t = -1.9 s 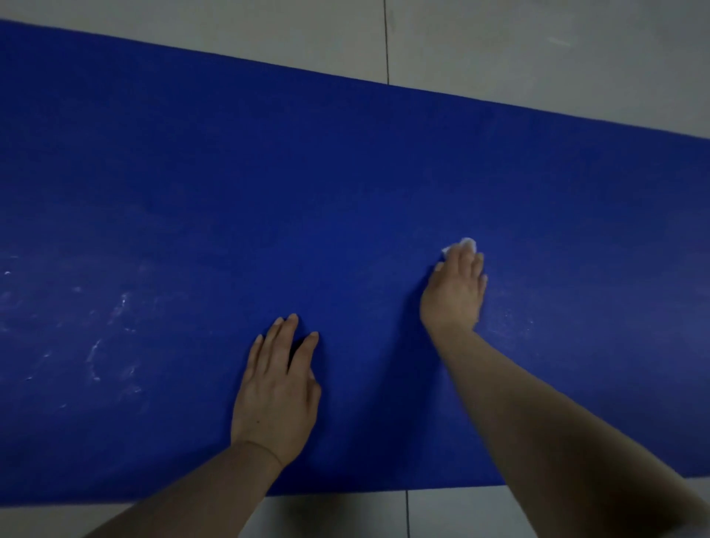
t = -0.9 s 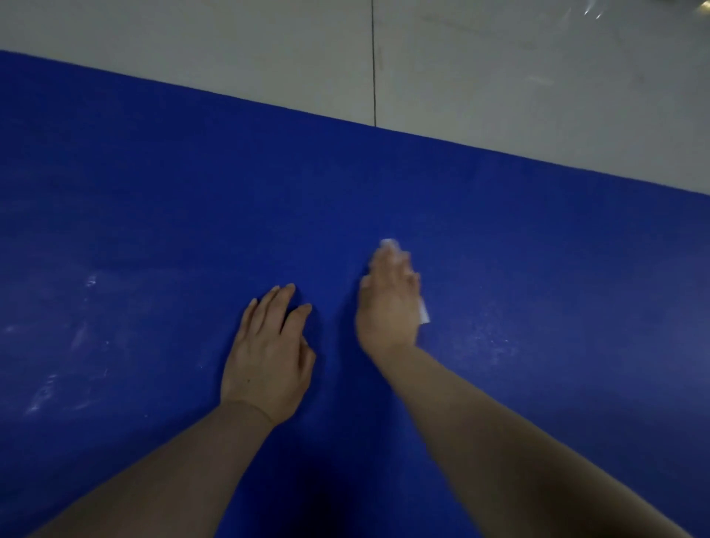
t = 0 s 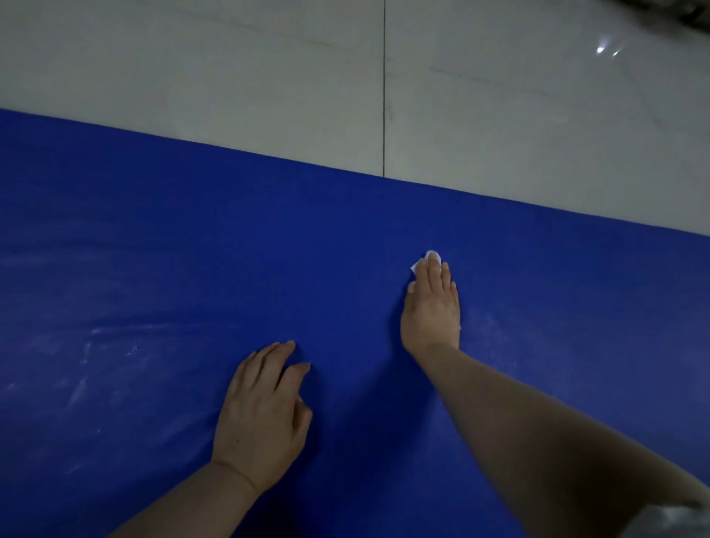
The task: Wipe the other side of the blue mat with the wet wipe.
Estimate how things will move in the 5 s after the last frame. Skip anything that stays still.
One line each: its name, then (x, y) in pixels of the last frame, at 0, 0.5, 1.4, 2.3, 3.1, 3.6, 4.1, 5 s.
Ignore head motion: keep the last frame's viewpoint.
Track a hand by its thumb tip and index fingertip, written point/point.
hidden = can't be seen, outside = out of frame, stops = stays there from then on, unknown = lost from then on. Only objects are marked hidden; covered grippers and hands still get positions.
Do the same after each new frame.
white wet wipe: (430, 275) (428, 269) (455, 201) (365, 199) (423, 197) (434, 196) (426, 211) (477, 268)
left hand: (295, 393)/(303, 372) (325, 316)/(325, 286) (325, 296)/(317, 270) (325, 296)/(321, 270) (324, 290)/(319, 267) (365, 256)/(356, 236) (366, 255)/(357, 232) (372, 251)/(360, 225)
right hand: (417, 284)/(426, 256) (415, 277)/(421, 249) (446, 201)/(456, 179) (341, 219)/(349, 168) (408, 205)/(417, 177) (414, 203)/(425, 178) (414, 231)/(405, 203) (476, 287)/(476, 263)

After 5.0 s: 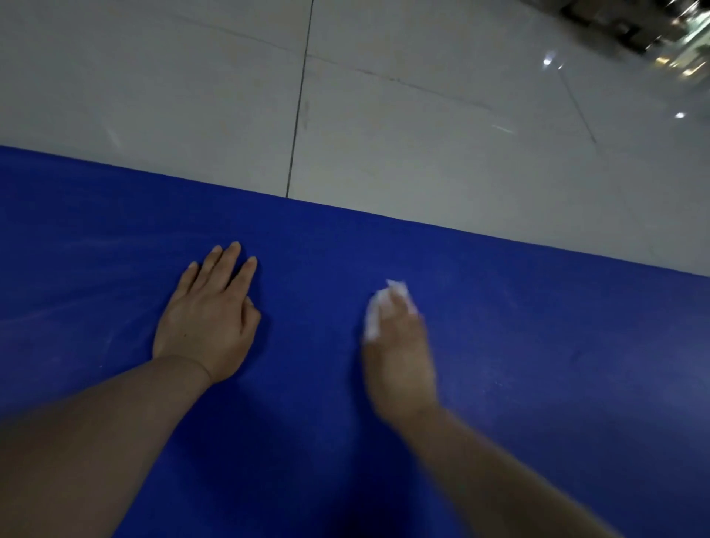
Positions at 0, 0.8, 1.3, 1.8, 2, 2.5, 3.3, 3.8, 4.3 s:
white wet wipe: (388, 311) (457, 347) (513, 430) (499, 505) outside outside outside outside outside
left hand: (249, 297)/(245, 259) (222, 435)/(227, 378) (223, 435)/(230, 381) outside/(233, 495) outside/(225, 501) outside outside outside outside
right hand: (386, 335)/(389, 304) (455, 371)/(452, 340) (504, 445)/(513, 410) (476, 517)/(498, 475) outside/(349, 530) outside outside outside outside

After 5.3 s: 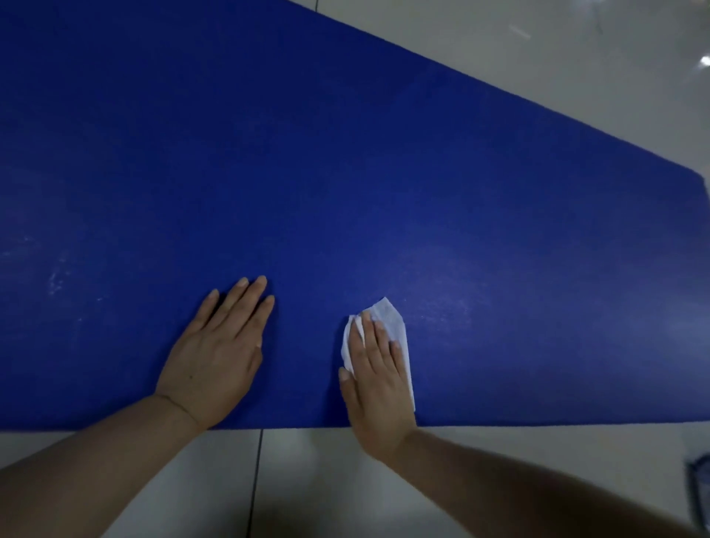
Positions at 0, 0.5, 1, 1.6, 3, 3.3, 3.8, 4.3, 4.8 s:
white wet wipe: (378, 346) (385, 340) (519, 328) (511, 336) (465, 297) (500, 266) (479, 253) (454, 234) (455, 233)
left hand: (255, 333)/(261, 295) (246, 334)/(254, 292) (370, 312)/(358, 279) (371, 316)/(353, 282) (370, 317)/(351, 284) (370, 318)/(351, 284) (371, 317)/(352, 283) (371, 307)/(360, 282) (330, 197)/(318, 165)
right hand: (348, 360)/(357, 315) (353, 380)/(358, 319) (501, 328)/(510, 308) (489, 337)/(499, 307) (443, 307)/(438, 289) (485, 268)/(498, 235) (455, 255)/(476, 217) (422, 232)/(433, 198) (424, 233)/(431, 201)

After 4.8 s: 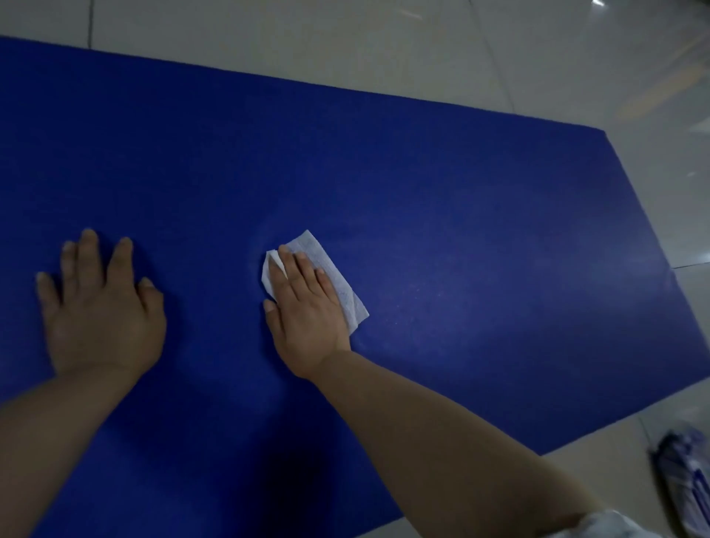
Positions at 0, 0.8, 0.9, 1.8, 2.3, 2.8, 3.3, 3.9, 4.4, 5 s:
white wet wipe: (313, 283) (345, 216) (364, 212) (347, 164) (339, 160) (320, 162) (379, 146) (237, 104) (295, 79) (327, 109)
left hand: (140, 280)/(114, 243) (137, 280)/(115, 246) (136, 280)/(115, 246) (139, 281)/(117, 246) (139, 280)/(121, 247) (211, 212)/(209, 182) (213, 206)/(211, 185) (211, 210)/(211, 187) (214, 211)/(215, 180) (207, 206)/(208, 174)
right hand: (269, 297)/(275, 251) (325, 221)/(323, 208) (338, 211)/(352, 179) (333, 178)/(336, 147) (331, 179)/(335, 147) (313, 179)/(318, 150) (380, 171)/(384, 141) (207, 114)/(195, 81) (297, 92)/(283, 81) (315, 127)/(320, 107)

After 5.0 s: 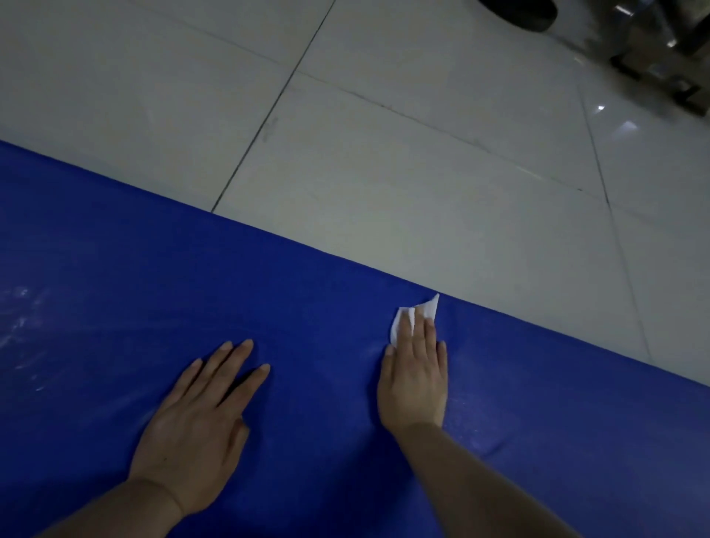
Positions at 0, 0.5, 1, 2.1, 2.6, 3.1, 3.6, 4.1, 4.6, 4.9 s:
white wet wipe: (414, 323) (416, 319) (393, 299) (494, 382) (462, 470) (464, 531) outside outside outside outside
left hand: (237, 412)/(258, 362) (296, 393)/(300, 362) (303, 392)/(299, 352) (299, 386)/(301, 341) (313, 398)/(320, 356) (418, 499)/(419, 428) (415, 490)/(419, 427) outside/(357, 536) outside outside
right hand: (392, 345)/(407, 311) (399, 344)/(406, 315) (373, 323)/(389, 280) (468, 385)/(466, 353) (446, 469)/(454, 427) outside/(431, 484) outside outside/(538, 535) outside outside

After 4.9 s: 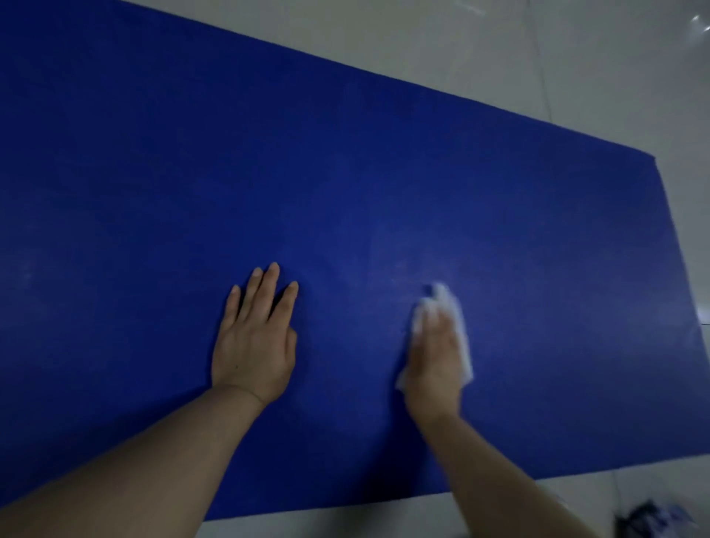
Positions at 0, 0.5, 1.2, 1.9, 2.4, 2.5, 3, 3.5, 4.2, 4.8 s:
white wet wipe: (437, 335) (469, 338) (385, 389) (458, 371) (461, 414) (527, 427) (522, 411) (566, 407) (590, 399) (490, 353)
left hand: (280, 325)/(284, 283) (280, 326)/(285, 281) (278, 323)/(282, 281) (290, 351)/(293, 310) (294, 383)/(290, 335) (295, 383)/(290, 336) (289, 381)/(287, 337) (296, 383)/(283, 338) (412, 364)/(406, 326) (423, 366)/(404, 328)
right hand: (399, 340)/(436, 298) (449, 336)/(460, 306) (347, 409)/(355, 363) (440, 363)/(452, 331) (441, 414)/(450, 376) (505, 416)/(534, 385) (516, 408)/(517, 371) (566, 397)/(564, 370) (567, 385)/(582, 364) (464, 365)/(461, 328)

